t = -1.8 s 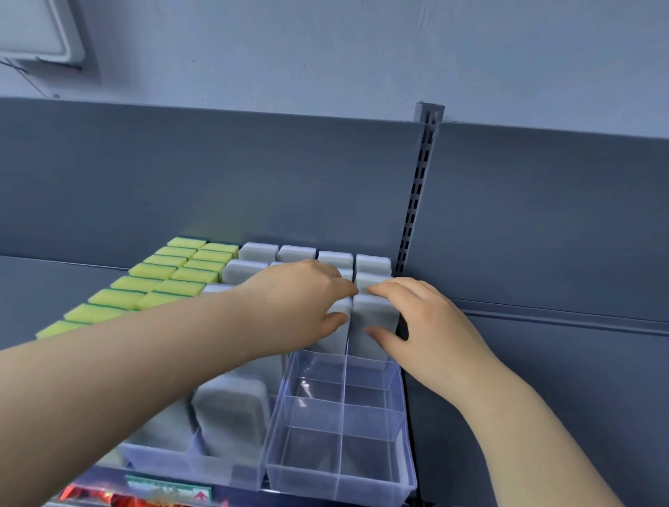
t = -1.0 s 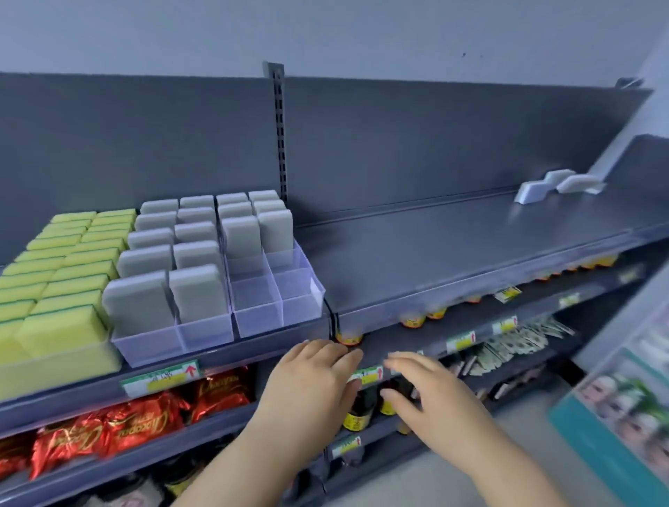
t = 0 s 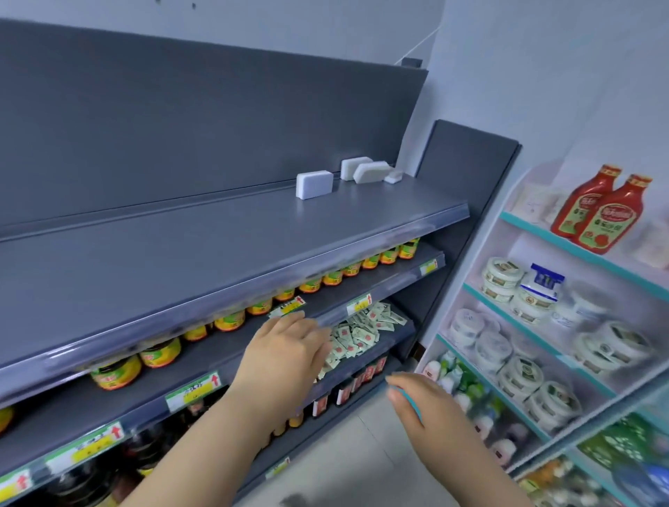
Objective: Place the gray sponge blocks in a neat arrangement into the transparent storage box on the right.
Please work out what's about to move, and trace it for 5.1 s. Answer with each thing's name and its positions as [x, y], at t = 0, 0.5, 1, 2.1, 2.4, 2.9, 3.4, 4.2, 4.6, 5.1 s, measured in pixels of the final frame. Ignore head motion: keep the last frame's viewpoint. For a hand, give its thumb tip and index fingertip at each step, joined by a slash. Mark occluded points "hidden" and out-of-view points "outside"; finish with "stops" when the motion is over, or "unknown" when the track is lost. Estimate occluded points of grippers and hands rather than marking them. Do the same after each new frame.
gray sponge block: [315, 185] [315, 185] [315, 185] [343, 191] [336, 192] [336, 189] [351, 165] [345, 165] [285, 230] [85, 395]
gray sponge block: [372, 172] [372, 172] [372, 172] [364, 170] [371, 172] [368, 175] [369, 175] [360, 168] [317, 211] [170, 316]
left hand: [326, 343]/[326, 343] [333, 222]/[334, 211] [328, 193]/[329, 181] [356, 186]/[343, 175] [348, 185]/[333, 175] [351, 186]/[332, 173] [363, 161]/[350, 157] [351, 167]/[358, 144] [302, 239]/[300, 202] [110, 403]/[63, 364]
right hand: [386, 386]/[379, 371] [398, 224]/[391, 219] [392, 176]/[384, 170] [370, 167]/[369, 160] [376, 165]/[375, 154] [376, 167]/[369, 152] [375, 167]/[371, 153] [366, 164]/[364, 149] [324, 206]/[316, 185] [178, 308]/[157, 278]

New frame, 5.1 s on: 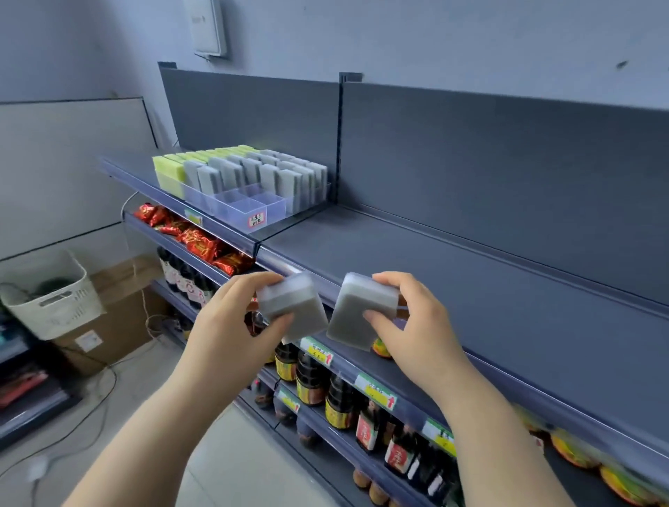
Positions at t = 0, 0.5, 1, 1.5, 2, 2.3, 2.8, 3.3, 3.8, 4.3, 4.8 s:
gray sponge block: [294, 307] [250, 181] [227, 138] [221, 145] [219, 151] [227, 163] [228, 165] [226, 164] stops
gray sponge block: [362, 310] [307, 183] [281, 156] [262, 162] [265, 170] [264, 171] [258, 176] [263, 187] stops
left hand: [289, 320]/[287, 279] [246, 195]/[246, 166] [227, 150]/[227, 131] [236, 160]/[246, 144] [243, 164]/[257, 154] [247, 178]/[263, 168] [250, 175]/[264, 172] [250, 173]/[264, 169] [264, 158]/[276, 159] [264, 163]/[275, 168] [263, 163]/[275, 167]
right hand: [366, 309]/[369, 279] [311, 184]/[315, 164] [288, 159]/[290, 142] [267, 166]/[268, 149] [268, 173]/[274, 156] [267, 174]/[272, 157] [264, 174]/[267, 158] [265, 184]/[271, 170] [280, 167]/[290, 159] [281, 179]/[288, 170] [281, 179]/[289, 169]

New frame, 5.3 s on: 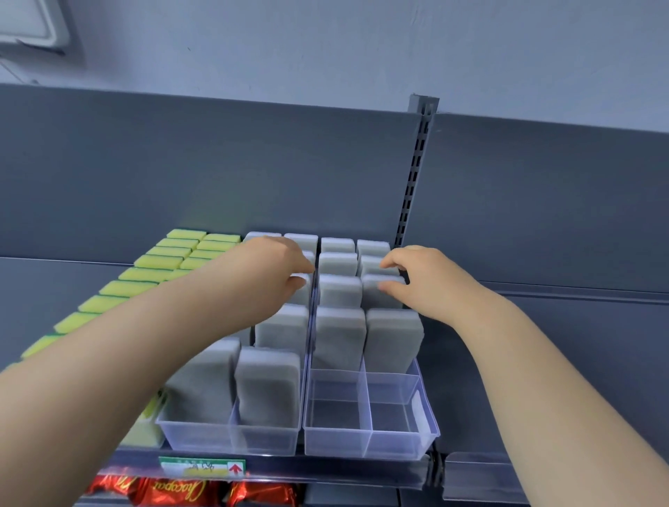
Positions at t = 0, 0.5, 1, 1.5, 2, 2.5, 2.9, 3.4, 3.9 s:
left hand: [307, 268]/[318, 262] [220, 332]/[235, 326] [229, 348]/[234, 346] [391, 355]/[385, 345] outside outside outside outside outside
right hand: [378, 278]/[378, 261] [295, 309]/[288, 290] [250, 381]/[243, 333] [418, 365]/[413, 316] outside outside outside outside outside

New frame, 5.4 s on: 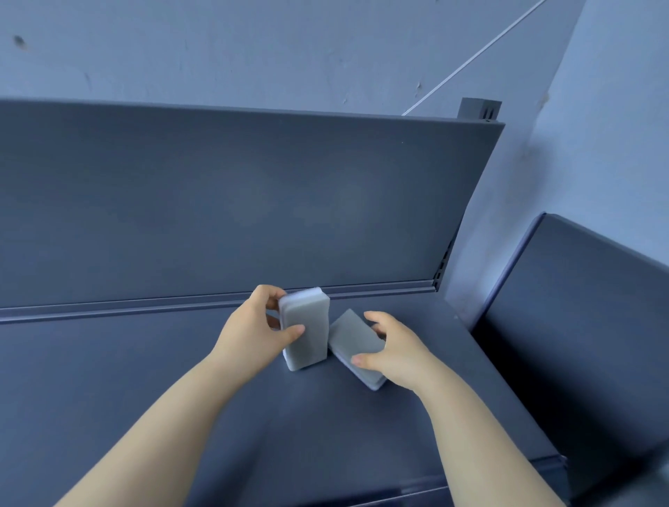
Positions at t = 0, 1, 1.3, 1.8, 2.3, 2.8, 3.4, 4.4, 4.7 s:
gray sponge block: [305, 328] [187, 353] outside outside outside hidden hidden outside outside
gray sponge block: [358, 348] [265, 350] outside outside outside hidden hidden hidden hidden
left hand: [301, 326]/[287, 299] [173, 349]/[169, 306] outside unknown
right hand: [351, 354]/[365, 309] [265, 353]/[263, 304] outside outside outside unknown

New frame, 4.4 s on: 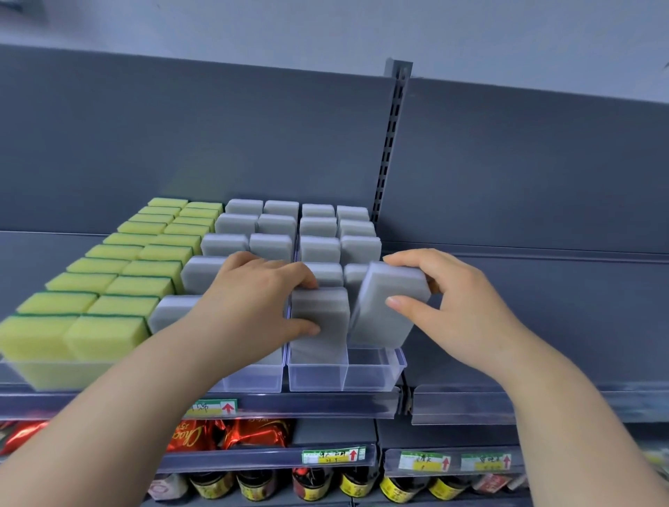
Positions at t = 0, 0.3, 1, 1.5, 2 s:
gray sponge block: [388, 305] [385, 312] [379, 323] [377, 333] [376, 334]
left hand: [329, 315]/[325, 270] [337, 319]/[330, 284] [341, 310]/[342, 278] [334, 318]/[333, 288] [324, 333]/[317, 305]
right hand: [387, 295]/[379, 260] [384, 302]/[378, 269] [373, 315]/[360, 281] [370, 329]/[359, 296] [368, 327]/[359, 279]

